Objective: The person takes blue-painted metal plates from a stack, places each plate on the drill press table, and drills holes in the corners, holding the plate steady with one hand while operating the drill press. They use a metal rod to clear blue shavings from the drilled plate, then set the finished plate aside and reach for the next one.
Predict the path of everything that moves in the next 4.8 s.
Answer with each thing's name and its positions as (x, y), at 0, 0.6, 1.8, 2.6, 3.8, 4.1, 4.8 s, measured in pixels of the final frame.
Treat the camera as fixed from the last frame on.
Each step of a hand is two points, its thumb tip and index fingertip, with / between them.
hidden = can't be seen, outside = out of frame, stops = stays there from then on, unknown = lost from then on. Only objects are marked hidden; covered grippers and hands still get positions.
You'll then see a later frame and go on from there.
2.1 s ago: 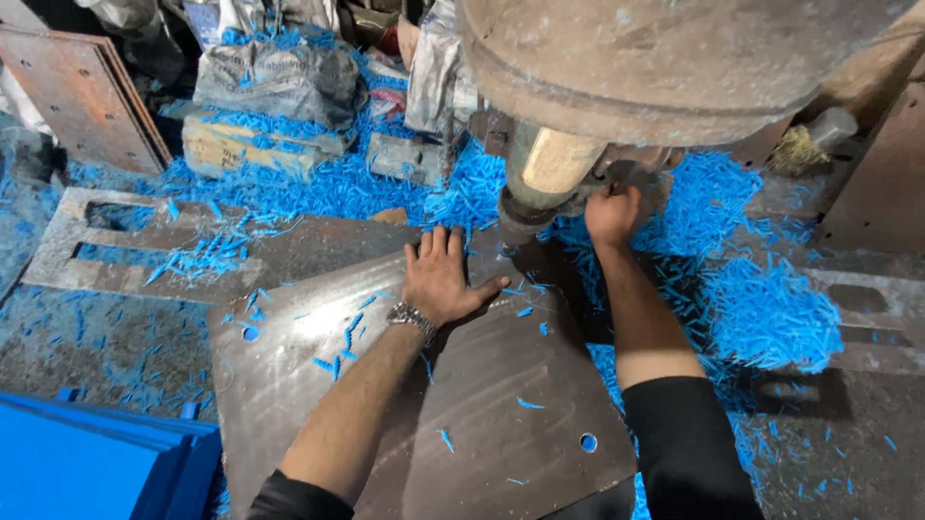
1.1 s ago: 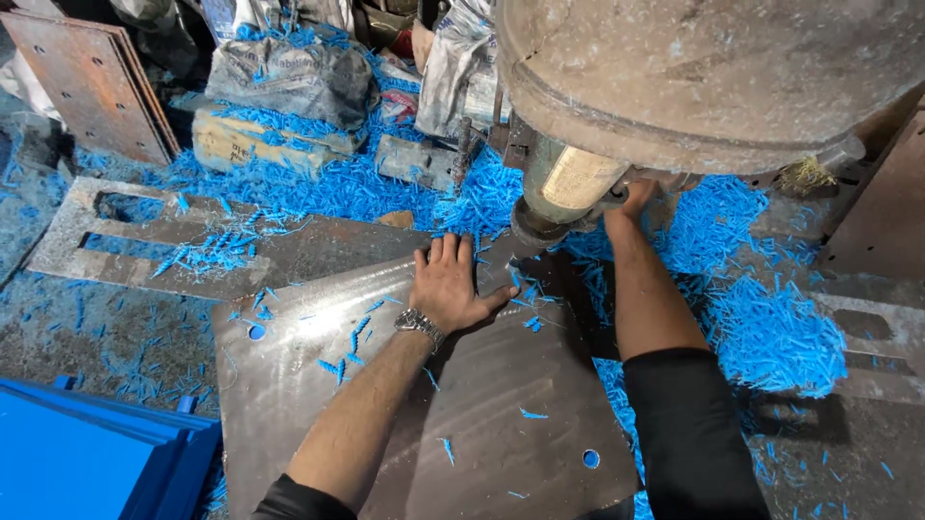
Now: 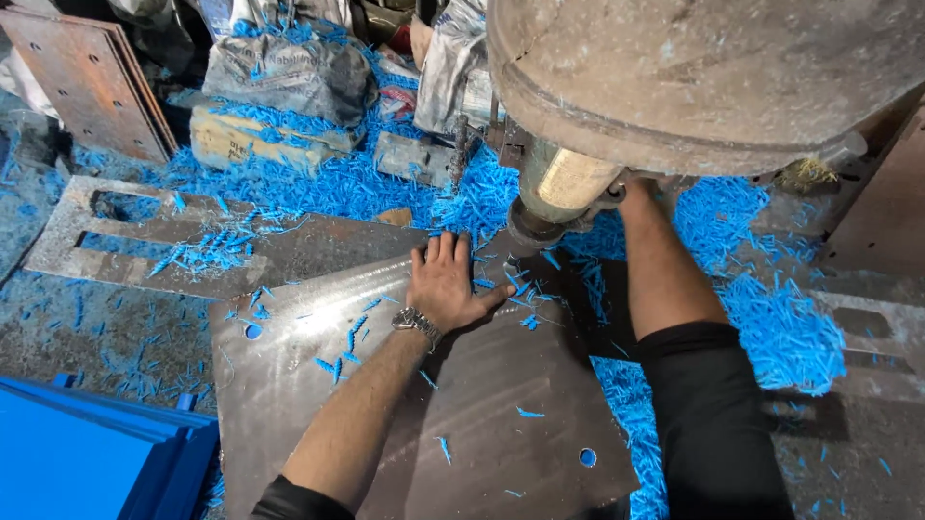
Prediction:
dark steel template plate with corner holes: (428, 397) (428, 411) (408, 501) (407, 501) (406, 472) (433, 457) (437, 446)
drill press feed handle with metal spokes: (639, 181) (665, 238) (678, 261) stops
left hand: (510, 297)/(465, 242) (512, 306)/(466, 249) outside outside (237, 462)/(233, 422) (276, 403)/(268, 369) (290, 389)/(276, 356)
right hand: (652, 149)/(630, 154) (609, 313)/(631, 333) (806, 446)/(755, 448) (589, 354)/(602, 342) outside outside outside

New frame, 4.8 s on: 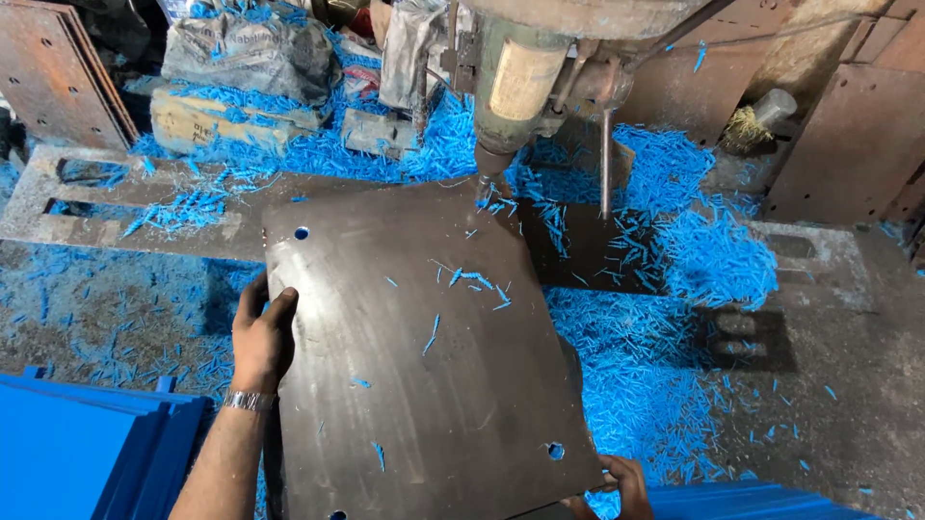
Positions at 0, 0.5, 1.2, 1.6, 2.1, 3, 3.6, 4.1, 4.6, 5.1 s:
drill press feed handle with metal spokes: (606, 156) (606, 156) (611, 154) (669, 100) (651, 171) (637, 175) (631, 171) (624, 177) (622, 158) (617, 155)
left hand: (287, 297)/(272, 275) (320, 281)/(276, 244) (467, 220)/(422, 177) (466, 224)/(420, 180) stops
right hand: (565, 501)/(600, 461) (574, 504)/(590, 460) outside/(780, 22) (771, 94)/(773, 92) (656, 227)/(668, 231) (633, 239)/(644, 241) (623, 240)/(634, 240) (614, 243)/(628, 247) (609, 181)/(600, 215) (607, 182)/(601, 216)

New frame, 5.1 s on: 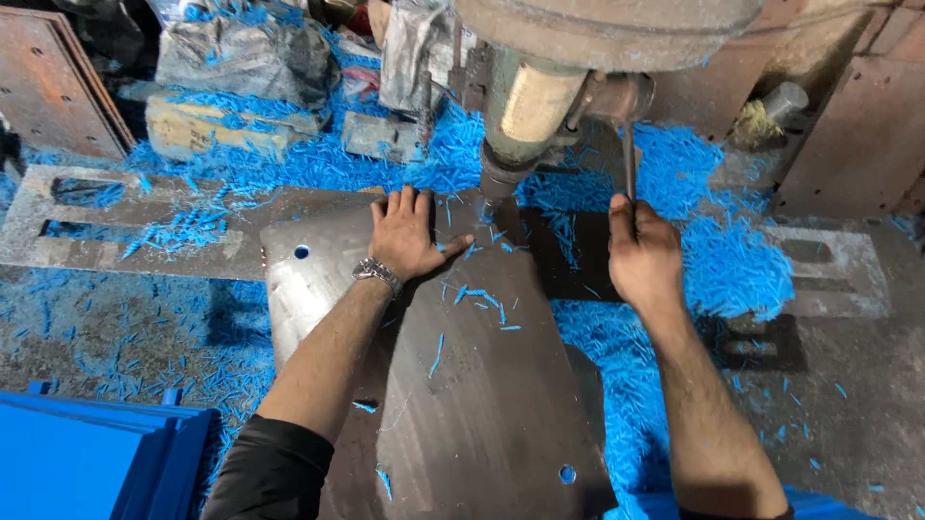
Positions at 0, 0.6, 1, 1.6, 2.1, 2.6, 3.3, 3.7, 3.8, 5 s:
drill press feed handle with metal spokes: (629, 166) (626, 167) (623, 166) (614, 168) (610, 166) (608, 165) (608, 160) (598, 149) stops
right hand: (621, 202)/(615, 235) (608, 200)/(599, 226) (601, 199)/(597, 222) (588, 198)/(591, 225) (585, 183)/(586, 215) (582, 180)/(576, 212) (576, 181)/(573, 201) (579, 151)/(572, 174) (570, 152)/(568, 175) (609, 133)/(605, 122)

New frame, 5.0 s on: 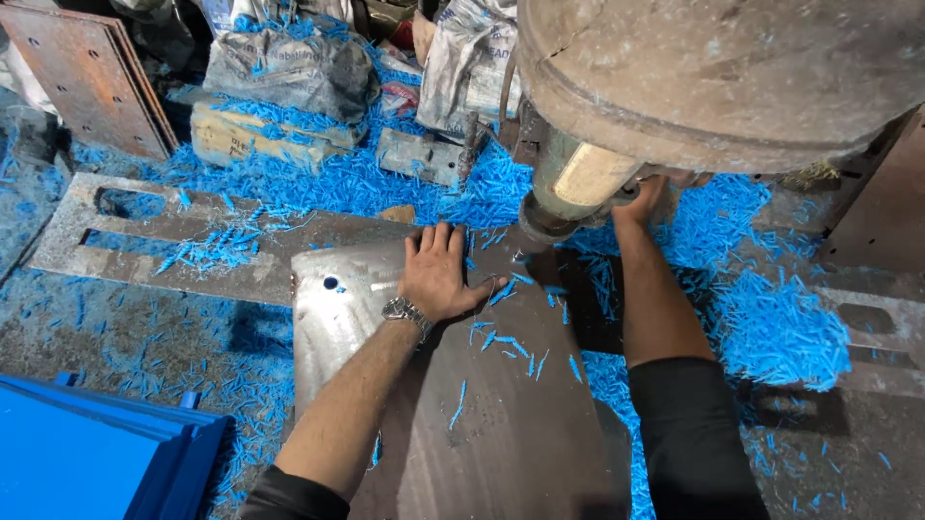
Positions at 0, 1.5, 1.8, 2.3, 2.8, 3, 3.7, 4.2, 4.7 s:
dark steel template plate with corner holes: (447, 400) (450, 400) (452, 403) (452, 412) (446, 435) (449, 440) (448, 433) (388, 430) (360, 457)
drill press feed handle with metal spokes: (646, 178) (660, 180) (648, 186) (680, 224) (683, 256) stops
left hand: (501, 284)/(461, 232) (505, 286)/(466, 230) (509, 282)/(467, 232) (511, 289)/(464, 230) (544, 330)/(494, 266) (692, 448)/(673, 392) outside outside outside
right hand: (656, 167)/(652, 155) (643, 113)/(649, 110) (607, 186)/(624, 181) outside/(866, 200) (773, 385)/(685, 409) (776, 378)/(710, 404) (462, 429)/(449, 385) (582, 361)/(605, 330) (580, 504)/(615, 472)

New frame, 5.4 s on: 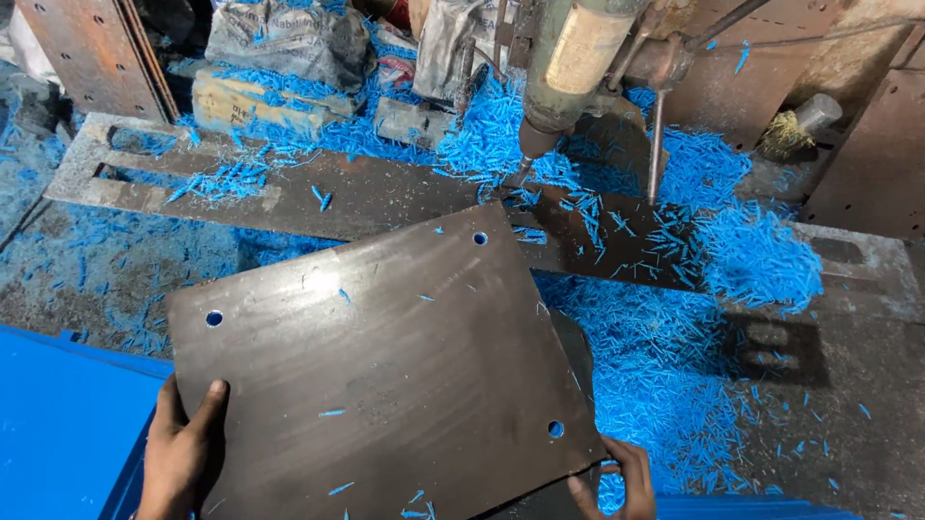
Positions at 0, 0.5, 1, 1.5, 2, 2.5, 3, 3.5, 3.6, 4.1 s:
dark steel template plate with corner holes: (376, 376) (372, 371) (390, 393) (412, 408) (403, 400) (791, 433) outside (830, 365) (794, 357) (718, 345)
left hand: (217, 389)/(191, 373) (199, 418)/(174, 441) (213, 419)/(195, 453) (241, 412)/(212, 445) (211, 412)/(190, 443) (520, 352)/(502, 364) (736, 388)/(708, 372) (357, 390)/(346, 377) (322, 391)/(309, 382) (387, 414)/(379, 405)
right hand: (573, 480)/(601, 441) (537, 315)/(541, 306) (558, 347)/(567, 347) (596, 385)/(591, 383) (638, 386)/(623, 383) unknown

